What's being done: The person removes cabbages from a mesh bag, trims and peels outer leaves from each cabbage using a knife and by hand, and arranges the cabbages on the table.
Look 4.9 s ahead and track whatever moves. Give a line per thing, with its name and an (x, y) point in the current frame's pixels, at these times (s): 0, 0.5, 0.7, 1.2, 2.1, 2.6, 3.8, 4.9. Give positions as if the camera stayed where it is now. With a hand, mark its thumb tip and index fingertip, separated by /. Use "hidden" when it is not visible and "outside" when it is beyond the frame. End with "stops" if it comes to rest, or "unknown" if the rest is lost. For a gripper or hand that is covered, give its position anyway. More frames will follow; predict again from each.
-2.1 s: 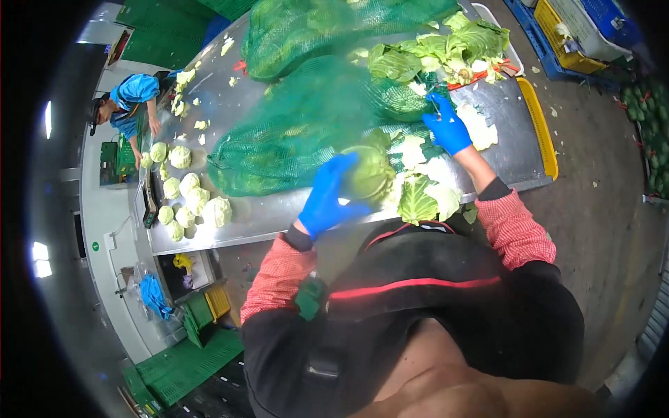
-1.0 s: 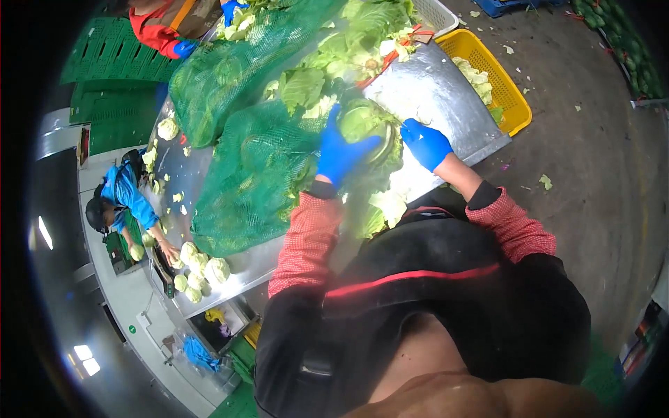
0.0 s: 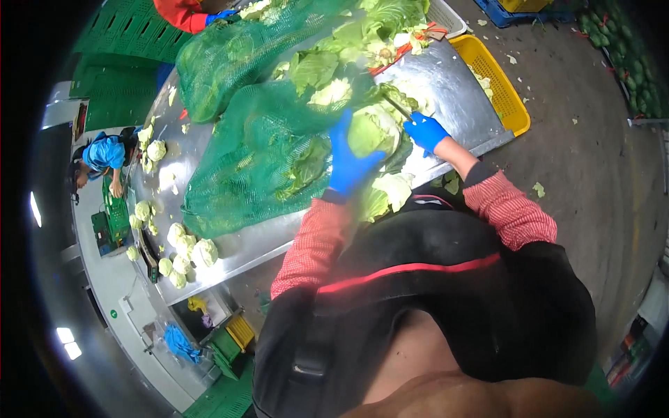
pale green cabbage: (372, 133) (365, 134) (376, 139) (366, 124) (354, 131) (401, 118) (404, 100) (405, 100)
kitchen knife: (402, 111) (403, 107) (394, 102) (384, 112) (407, 91) (425, 104) hidden (428, 76)
left hand: (386, 151)/(348, 112) (363, 138)/(342, 115) (370, 138)/(351, 106) (383, 130)/(341, 107) (363, 139)/(332, 115) (390, 143)/(377, 110) (409, 114)/(380, 84) (413, 117)/(386, 81)
right hand: (408, 124)/(408, 128) (408, 120)/(407, 121) (394, 117)/(401, 108) (395, 125)/(393, 114) (398, 101)/(403, 92) (413, 122)/(409, 91) (446, 97)/(457, 94) (414, 93)/(425, 77)

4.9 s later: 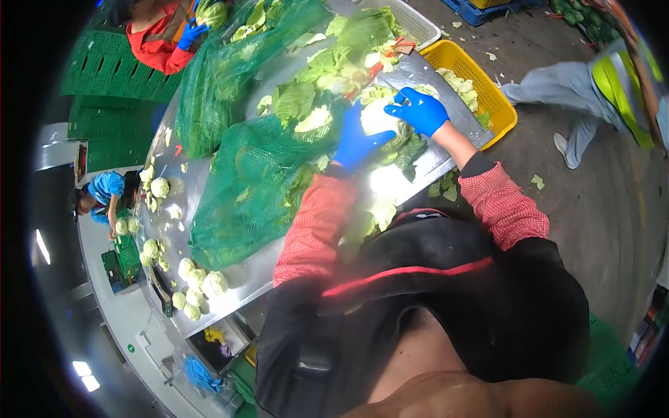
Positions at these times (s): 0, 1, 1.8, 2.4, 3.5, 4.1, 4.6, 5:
pale green cabbage: (380, 120) (375, 143) (359, 124) (372, 112) (346, 120) (374, 131) (374, 124) (378, 113)
kitchen knife: (398, 93) hidden hidden (389, 109) hidden (416, 140) (384, 125) (393, 113)
left hand: (390, 135)/(361, 105) (389, 147)/(365, 121) (371, 134)/(341, 113) (398, 121)/(358, 94) (310, 125)/(340, 109) (374, 163)/(343, 115) (389, 136)/(347, 107) (400, 123)/(363, 97)
right hand: (386, 112)/(397, 94) (385, 131)/(391, 115) (384, 132)/(383, 106) (409, 124)/(408, 122) (413, 89)/(423, 75) (400, 110)/(386, 118) (406, 137)/(405, 132) (410, 124)/(414, 122)

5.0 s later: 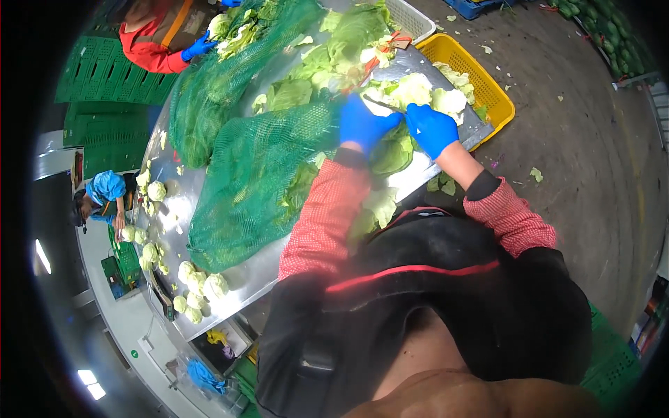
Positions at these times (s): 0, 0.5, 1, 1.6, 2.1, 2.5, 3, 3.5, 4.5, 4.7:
pale green cabbage: (376, 109) (376, 119) (365, 141) (380, 120) (381, 119) (379, 125) (370, 146) (359, 114) (374, 122) (373, 123)
kitchen knife: (391, 108) (386, 90) (384, 97) (382, 106) (364, 94) (372, 101) (397, 80) (410, 124) (387, 122) (389, 116)
left hand: (399, 118)/(360, 93) (395, 136)/(356, 99) (383, 144)/(345, 118) (403, 131)/(366, 98) (405, 130)/(368, 99) (401, 139)/(371, 108) (369, 146)/(342, 111) (364, 143)/(324, 99) (389, 135)/(353, 111) (391, 133)/(349, 106)
right hand: (409, 119)/(412, 116) (388, 99)/(396, 91) (407, 93)/(420, 84) (389, 121)/(395, 98) (380, 101)/(384, 91) (378, 121)/(384, 96) (404, 96)/(407, 83) (392, 95)/(381, 110) (409, 139)/(407, 135) (411, 130)/(411, 127)

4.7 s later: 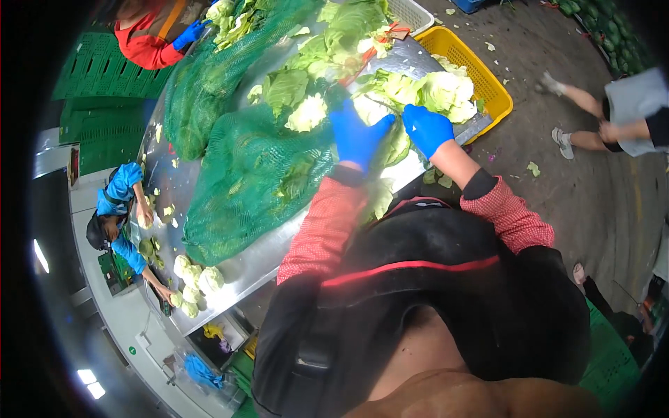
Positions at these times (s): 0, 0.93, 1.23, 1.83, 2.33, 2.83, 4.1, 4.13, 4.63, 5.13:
pale green cabbage: (371, 113) (363, 141) (374, 139) (358, 143) (350, 132) (351, 134) (329, 125) (334, 124) (348, 138) (360, 133)
kitchen knife: (388, 106) (399, 93) (373, 104) (379, 103) (417, 89) (390, 102) (370, 90) (369, 89) (374, 122) (371, 125)
left hand: (390, 123)/(347, 96) (368, 145)/(343, 124) (386, 154)/(363, 118) (353, 150)/(342, 120) (326, 134)/(342, 121) (322, 135)/(341, 117) (297, 135)/(327, 112) (305, 136)/(332, 114) (367, 149)/(327, 125) (381, 137)/(347, 121)
right hand: (410, 120)/(409, 117) (404, 107)/(407, 92) (384, 112)/(386, 102) (373, 122)/(378, 102) (400, 103)/(407, 85) (383, 106)/(387, 94) (370, 130)/(367, 104) (368, 122)/(367, 94) (377, 123)/(380, 123) (392, 131)/(392, 129)

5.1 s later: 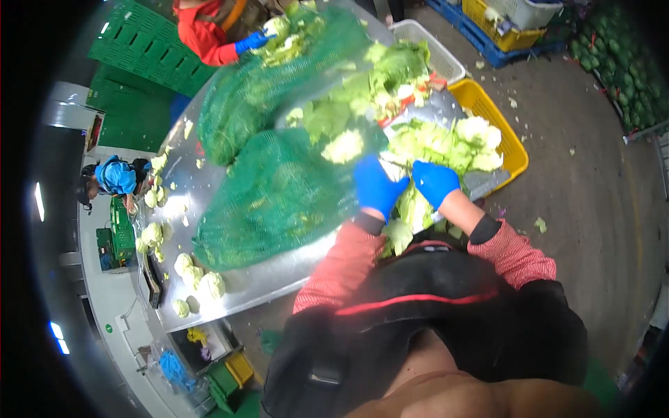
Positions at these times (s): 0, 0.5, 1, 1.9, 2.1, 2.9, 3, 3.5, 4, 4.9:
pale green cabbage: (390, 172) (390, 174) (389, 173) (387, 172) (389, 174) (394, 173) (393, 173) (388, 178) (369, 159) (377, 167)
kitchen knife: (400, 166) (399, 168) (398, 169) (403, 163) (401, 174) (414, 162) (409, 153) (400, 140) (407, 142) (425, 147)
left hand: (408, 179)/(379, 159) (407, 189)/(374, 157) (407, 183)/(370, 155) (408, 183)/(365, 159) (409, 185)/(367, 161) (410, 185)/(372, 160) (409, 186)/(372, 162) (403, 190)/(367, 162) (346, 159)/(367, 152) (344, 159)/(374, 148)
right hand: (419, 174)/(419, 173) (395, 163)/(407, 151) (419, 183)/(420, 181) (420, 178)/(425, 178) (417, 186)/(421, 184) (422, 172)/(425, 171) (419, 166)/(424, 165) (405, 153)/(408, 145) (432, 124)/(440, 111) (411, 150)/(415, 144)

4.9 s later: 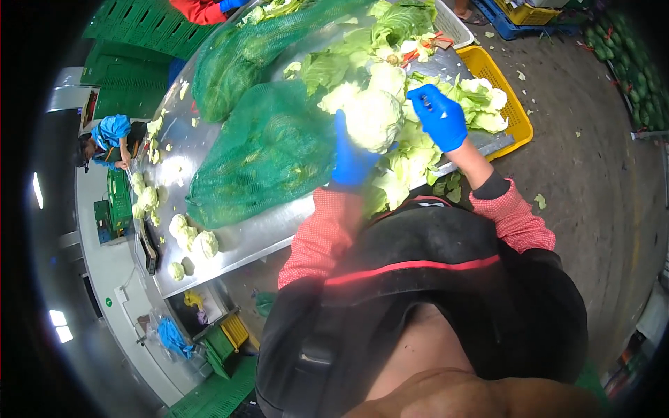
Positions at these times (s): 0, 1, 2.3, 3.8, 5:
pale green cabbage: (373, 119) (351, 144) (231, 244) (160, 242) (160, 242)
kitchen knife: (423, 101) (357, 140) (289, 159) (346, 123) (365, 139)
green mesh bag of cabbages: (263, 155) (263, 155) (263, 155) (243, 155) (273, 150)
left hand: (339, 111)/(371, 102) (324, 137)/(353, 126) (215, 256)/(222, 241) (163, 199)/(160, 197) (271, 159)/(265, 144)
right hand: (409, 103)/(413, 98) (380, 145)/(366, 130) (296, 176)/(298, 175) (335, 145)/(332, 147) (362, 153)/(362, 155)

